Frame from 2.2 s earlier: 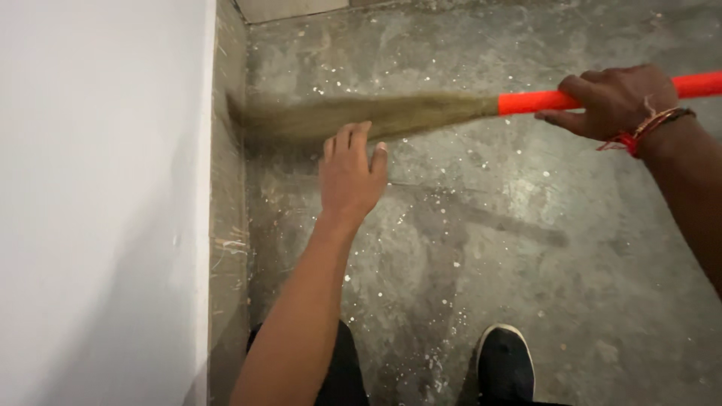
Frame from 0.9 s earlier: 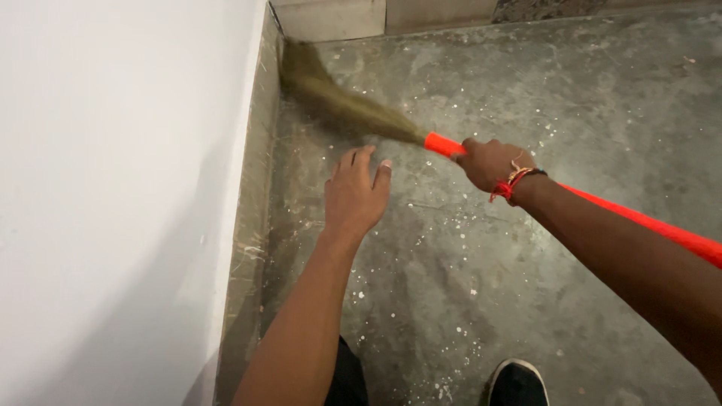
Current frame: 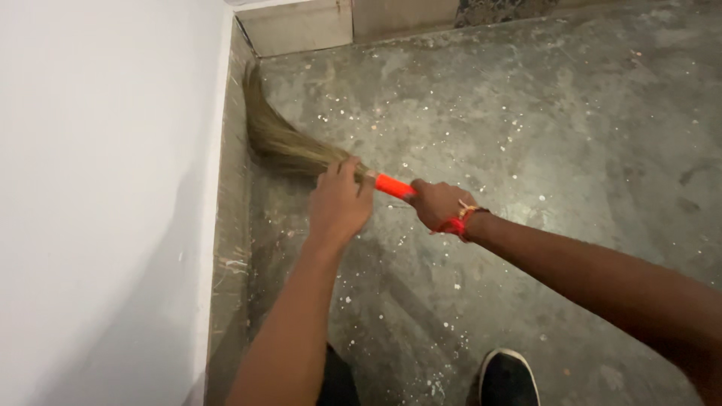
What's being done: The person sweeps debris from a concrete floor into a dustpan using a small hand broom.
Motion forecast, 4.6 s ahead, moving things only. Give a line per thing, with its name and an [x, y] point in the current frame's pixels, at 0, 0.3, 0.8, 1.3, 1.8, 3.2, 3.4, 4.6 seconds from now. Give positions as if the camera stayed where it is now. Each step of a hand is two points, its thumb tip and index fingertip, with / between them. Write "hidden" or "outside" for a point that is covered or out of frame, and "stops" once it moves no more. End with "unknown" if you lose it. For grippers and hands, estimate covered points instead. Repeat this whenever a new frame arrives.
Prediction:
grass broom with orange handle: [380, 183] [422, 145] [542, 169] [423, 184] [535, 174] [622, 185] [655, 168] [678, 218]
left hand: [370, 175]/[356, 161] [361, 176]/[347, 164] [427, 175]/[414, 161] [445, 166]/[435, 146] [460, 175]/[450, 160] [496, 195]/[489, 176] [510, 192]/[502, 173] [460, 171]/[454, 175]
right hand: [408, 195]/[418, 195] [443, 161]/[453, 163] [559, 199]/[570, 211] [458, 218]/[439, 191] [550, 217]/[542, 182] [616, 216]/[627, 192] [637, 202]/[658, 179] [668, 251]/[692, 232]

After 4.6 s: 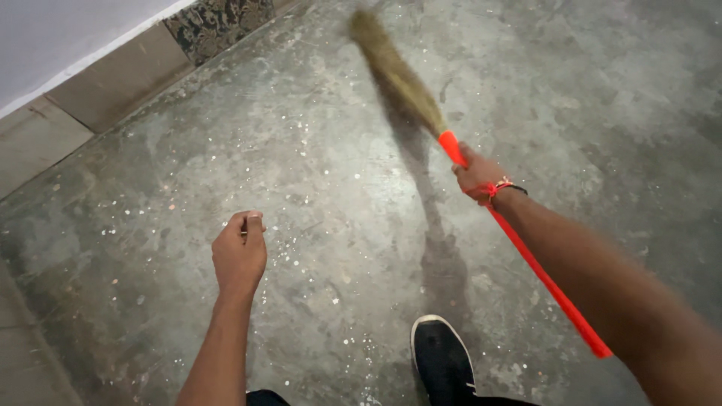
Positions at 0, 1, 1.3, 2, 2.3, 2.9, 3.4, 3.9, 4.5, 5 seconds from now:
grass broom with orange handle: [447, 139] [295, 264] [362, 199] [340, 280] [382, 269] [459, 161] [325, 239] [390, 177] [494, 124] [393, 155]
left hand: [254, 215]/[257, 217] [216, 225]/[218, 226] [196, 237]/[202, 237] [246, 218]/[249, 216] [266, 209]/[269, 209] [312, 199]/[313, 201] [310, 195]/[311, 188] [278, 199]/[282, 193] [314, 200]/[315, 197] [404, 187]/[425, 197]
right hand: [455, 168]/[462, 142] [346, 268]/[314, 252] [389, 219]/[405, 205] [375, 283]/[397, 265] [413, 282]/[434, 261] [466, 188]/[488, 223] [360, 247]/[384, 228] [406, 195]/[433, 200] [485, 154]/[485, 178] [418, 200]/[420, 176]

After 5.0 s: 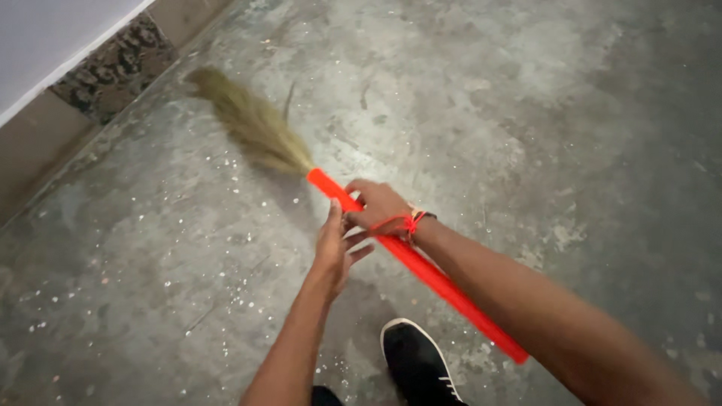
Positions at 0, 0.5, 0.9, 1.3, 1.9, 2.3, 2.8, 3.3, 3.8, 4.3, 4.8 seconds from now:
grass broom with orange handle: [316, 177] [329, 179] [421, 155] [343, 133] [388, 151] [413, 120] [415, 174] [533, 158] [448, 138] [405, 94] [444, 129]
left hand: [333, 206]/[359, 210] [362, 220]/[344, 213] [430, 206]/[421, 201] [381, 195]/[352, 176] [397, 217]/[377, 180] [434, 195]/[402, 165] [453, 237]/[419, 209] [518, 243]/[503, 197] [455, 218]/[430, 178] [396, 205]/[362, 176] [390, 197]/[374, 180]
right hand: [350, 215]/[348, 190] [426, 187]/[430, 184] [453, 181]/[454, 182] [455, 218]/[458, 215] [442, 222]/[447, 220] [471, 237]/[475, 233] [507, 216]/[511, 217] [526, 236]/[531, 237] [473, 173]/[461, 203] [398, 134]/[398, 144] [458, 170]/[466, 160]

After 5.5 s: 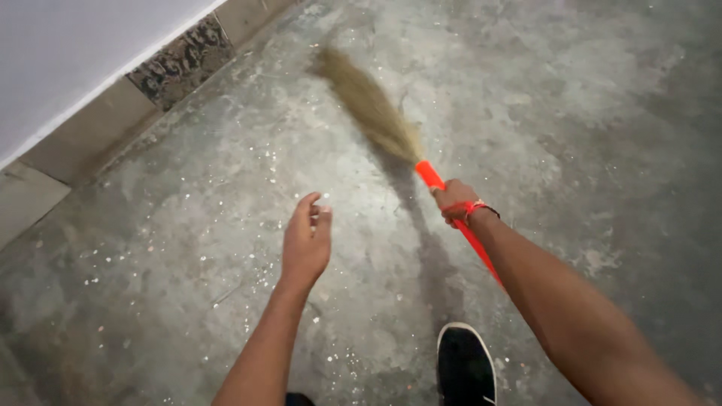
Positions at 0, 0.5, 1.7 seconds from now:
grass broom with orange handle: [423, 168] [517, 133] [209, 255]
left hand: [328, 208]/[318, 192] [353, 214]/[345, 200] [229, 231]/[234, 226]
right hand: [430, 191]/[441, 205] [499, 161]/[511, 169] [266, 254]/[260, 248]

